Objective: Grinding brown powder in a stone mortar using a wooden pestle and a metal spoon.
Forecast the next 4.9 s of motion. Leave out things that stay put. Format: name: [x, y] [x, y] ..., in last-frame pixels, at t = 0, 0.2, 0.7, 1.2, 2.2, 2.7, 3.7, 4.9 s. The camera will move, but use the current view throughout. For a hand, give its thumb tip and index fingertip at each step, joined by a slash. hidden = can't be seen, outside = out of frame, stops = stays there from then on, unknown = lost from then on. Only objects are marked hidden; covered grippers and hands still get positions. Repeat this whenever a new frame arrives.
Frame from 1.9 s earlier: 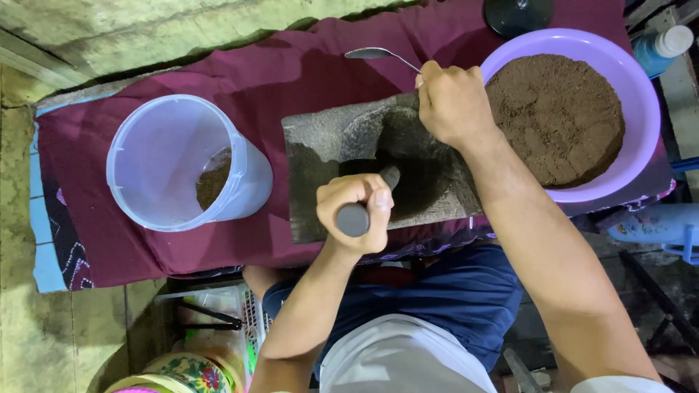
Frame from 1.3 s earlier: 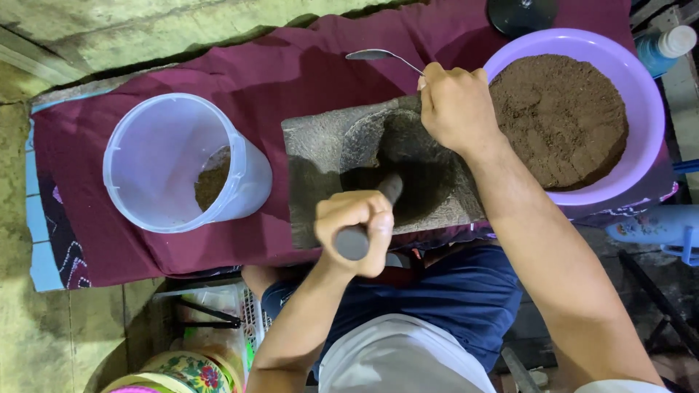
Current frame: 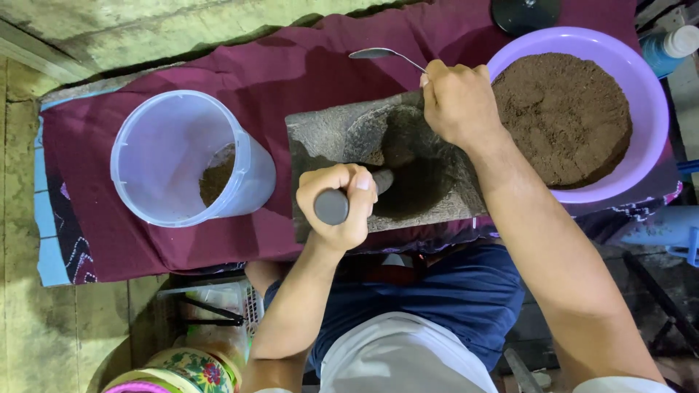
dark wooden pestle: [359, 192] [355, 198] [368, 196] [372, 186] [360, 194] [357, 200] [383, 196] [380, 193]
left hand: [367, 173]/[343, 210] [354, 179]/[340, 219] [380, 189]/[350, 222] [381, 177]/[358, 209] [339, 216]/[332, 241] [348, 203]/[338, 230] [405, 196]/[380, 224] [395, 187]/[368, 214]

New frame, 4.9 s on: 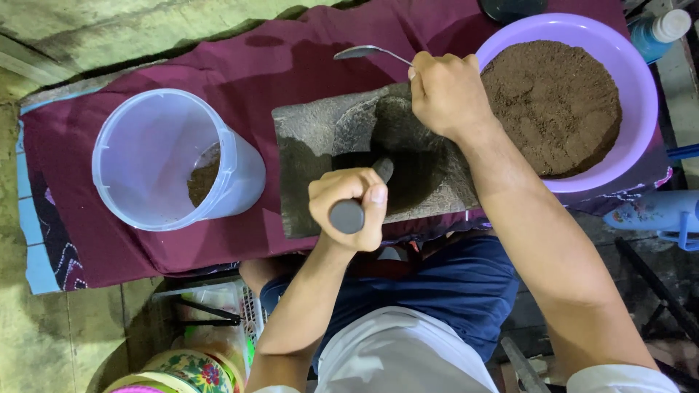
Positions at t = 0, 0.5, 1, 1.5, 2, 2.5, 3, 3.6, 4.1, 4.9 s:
dark wooden pestle: [367, 191] [366, 197] [341, 204] [333, 204] [337, 199] [351, 192] [349, 186] [353, 181] [361, 201] [348, 188]
left hand: [381, 184]/[356, 213] [373, 196]/[367, 223] [317, 229]/[319, 259] [316, 213]/[313, 245] [326, 194]/[331, 217] [355, 176]/[347, 216] [359, 167]/[332, 203] [362, 162]/[336, 197] [363, 199]/[353, 228] [341, 180]/[341, 214]

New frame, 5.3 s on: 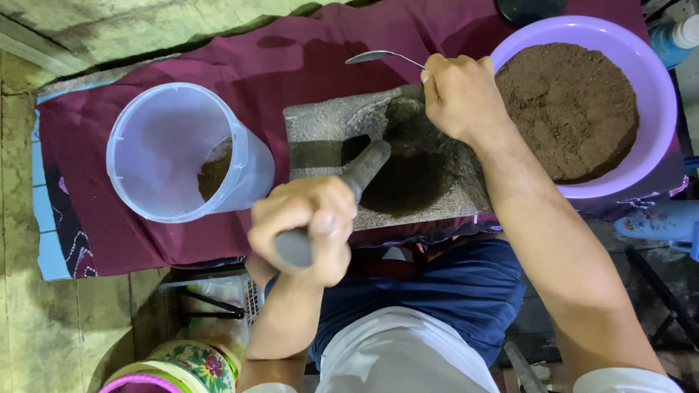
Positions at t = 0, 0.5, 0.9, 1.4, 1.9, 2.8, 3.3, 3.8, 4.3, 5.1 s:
dark wooden pestle: [345, 190] [347, 196] [353, 189] [358, 184] [378, 184] [360, 199] [367, 191] [353, 198] [346, 204] [371, 190]
left hand: [334, 207]/[319, 240] [328, 209]/[313, 241] [357, 169]/[342, 209] [358, 160]/[349, 202] [391, 166]/[362, 202] [365, 191]/[352, 224] [379, 178]/[351, 210] [364, 192]/[354, 215] [335, 216]/[309, 251] [388, 179]/[352, 211]

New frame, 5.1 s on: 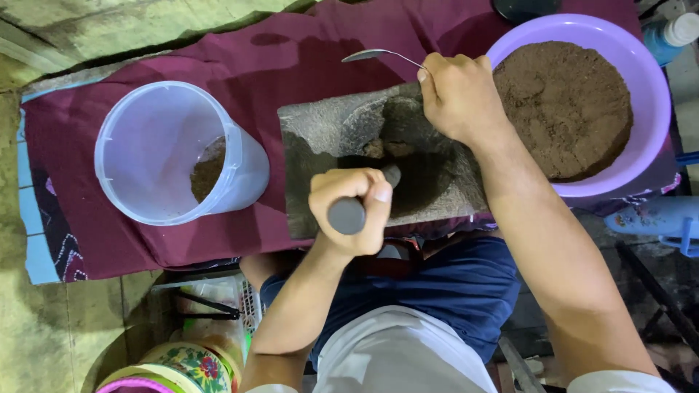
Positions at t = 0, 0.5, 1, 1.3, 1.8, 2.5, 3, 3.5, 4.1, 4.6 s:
dark wooden pestle: [370, 193] [364, 197] [349, 201] [365, 178] [370, 189] [362, 181] [341, 196] [352, 202] [356, 205] [349, 191]
left hand: [387, 182]/[351, 214] [363, 196]/[353, 223] [337, 213]/[323, 243] [375, 161]/[347, 197] [369, 189]/[353, 220] [372, 167]/[348, 204] [325, 211]/[305, 236] [335, 210]/[319, 235] [357, 202]/[341, 234] [341, 178]/[339, 213]

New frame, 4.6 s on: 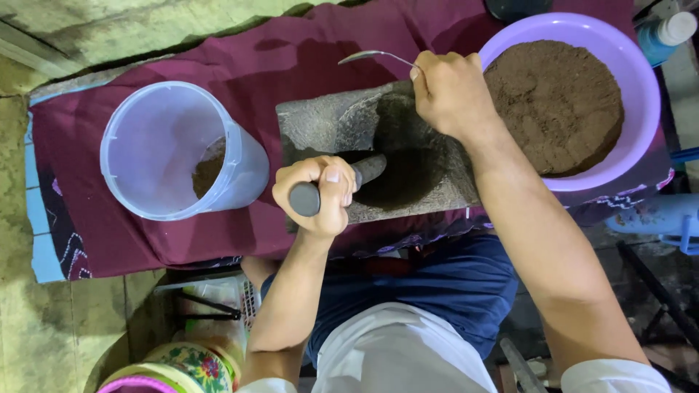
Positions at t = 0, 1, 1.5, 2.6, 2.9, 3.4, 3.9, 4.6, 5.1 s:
dark wooden pestle: [343, 180] [352, 185] [336, 193] [353, 194] [350, 202] [338, 193] [339, 188] [345, 184] [356, 184]
left hand: [335, 167]/[333, 202] [350, 183]/[335, 216] [328, 195]/[314, 227] [360, 190]/[346, 221] [348, 223]/[333, 252] [336, 195]/[321, 230] [339, 174]/[334, 209] [352, 174]/[323, 210] [380, 165]/[345, 197]

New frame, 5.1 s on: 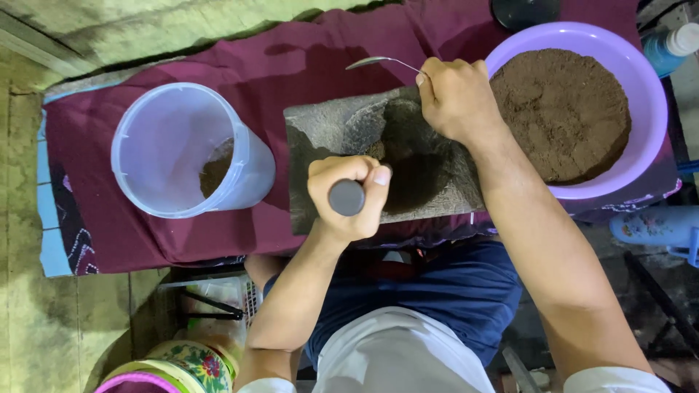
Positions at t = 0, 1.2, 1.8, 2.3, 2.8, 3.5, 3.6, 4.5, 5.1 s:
dark wooden pestle: [363, 187] [366, 178] [373, 178] [377, 182] [357, 179] [362, 163] [367, 174] [349, 185] [354, 182]
left hand: [387, 169]/[352, 200] [384, 170]/[351, 201] [395, 166]/[358, 198] [392, 175]/[384, 201] [353, 193]/[331, 220] [371, 159]/[352, 196] [379, 162]/[358, 194] [347, 178]/[338, 210] [357, 172]/[343, 208]

